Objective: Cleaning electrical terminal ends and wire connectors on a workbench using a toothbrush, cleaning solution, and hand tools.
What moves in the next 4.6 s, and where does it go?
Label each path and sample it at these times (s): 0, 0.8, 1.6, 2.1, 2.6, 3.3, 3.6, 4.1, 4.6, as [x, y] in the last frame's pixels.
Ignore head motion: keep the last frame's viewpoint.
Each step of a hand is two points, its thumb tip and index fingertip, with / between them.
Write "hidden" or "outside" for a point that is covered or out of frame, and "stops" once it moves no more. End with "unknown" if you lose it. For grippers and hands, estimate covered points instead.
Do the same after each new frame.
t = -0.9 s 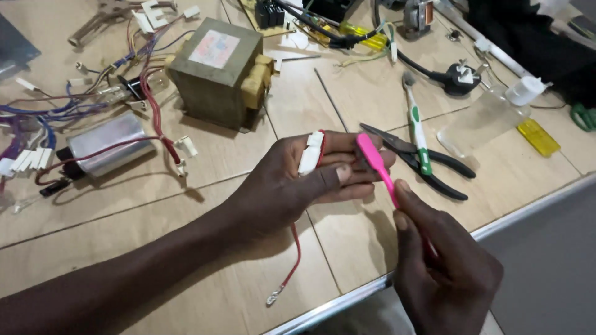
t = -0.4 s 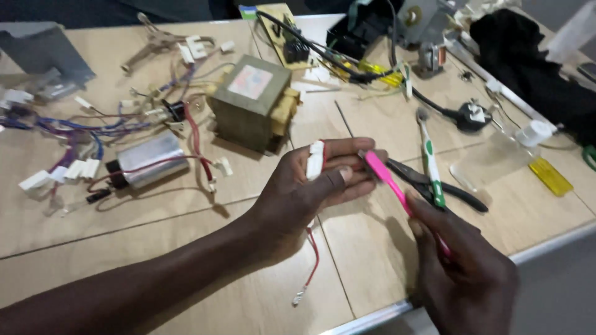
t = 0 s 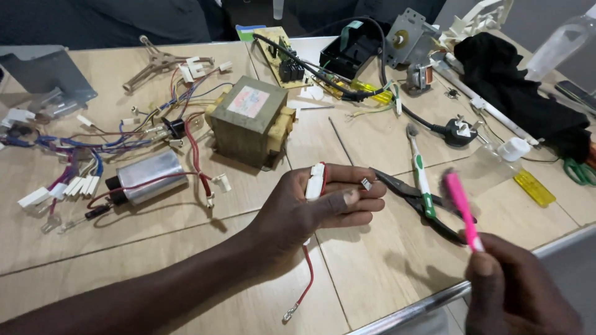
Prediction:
pink toothbrush: [473, 237] [411, 235] [463, 214] [463, 221] [464, 238] [469, 224] [431, 246] [409, 245] [453, 233]
white fuse holder with red wires: [315, 184] [328, 191] [339, 206] [341, 206] [383, 237] [366, 287] [358, 268] [358, 277] [334, 255]
left hand: [359, 194]/[371, 175] [367, 207]/[380, 192] [378, 223]/[390, 200] [376, 217]/[389, 212] [387, 250]/[389, 223] [388, 236]/[395, 231] [372, 219]/[383, 216] [374, 224]/[386, 230] [360, 206]/[363, 212]
right hand: [482, 245]/[477, 237] [419, 245]/[410, 232] [455, 227]/[438, 206] [400, 223]/[406, 217] [399, 223]/[401, 217] [399, 223]/[396, 208] [444, 258]/[437, 226] [426, 266]/[414, 239] [475, 246]/[465, 222]

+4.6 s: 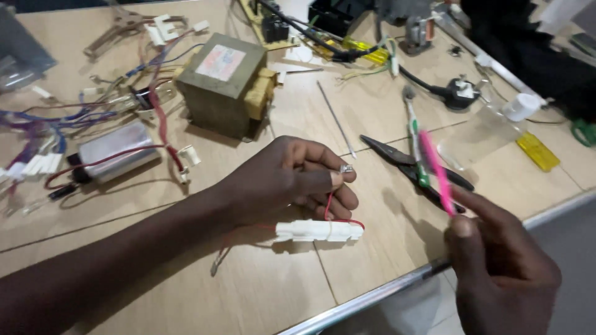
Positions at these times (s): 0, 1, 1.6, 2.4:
pink toothbrush: [449, 205] [464, 177] [410, 182] [452, 170]
clear spray bottle with white cap: [484, 133] [415, 170] [394, 172] [408, 158]
right hand: [472, 218]/[463, 193] [423, 179]/[433, 146] [415, 188]/[402, 155] [413, 167]/[433, 133]

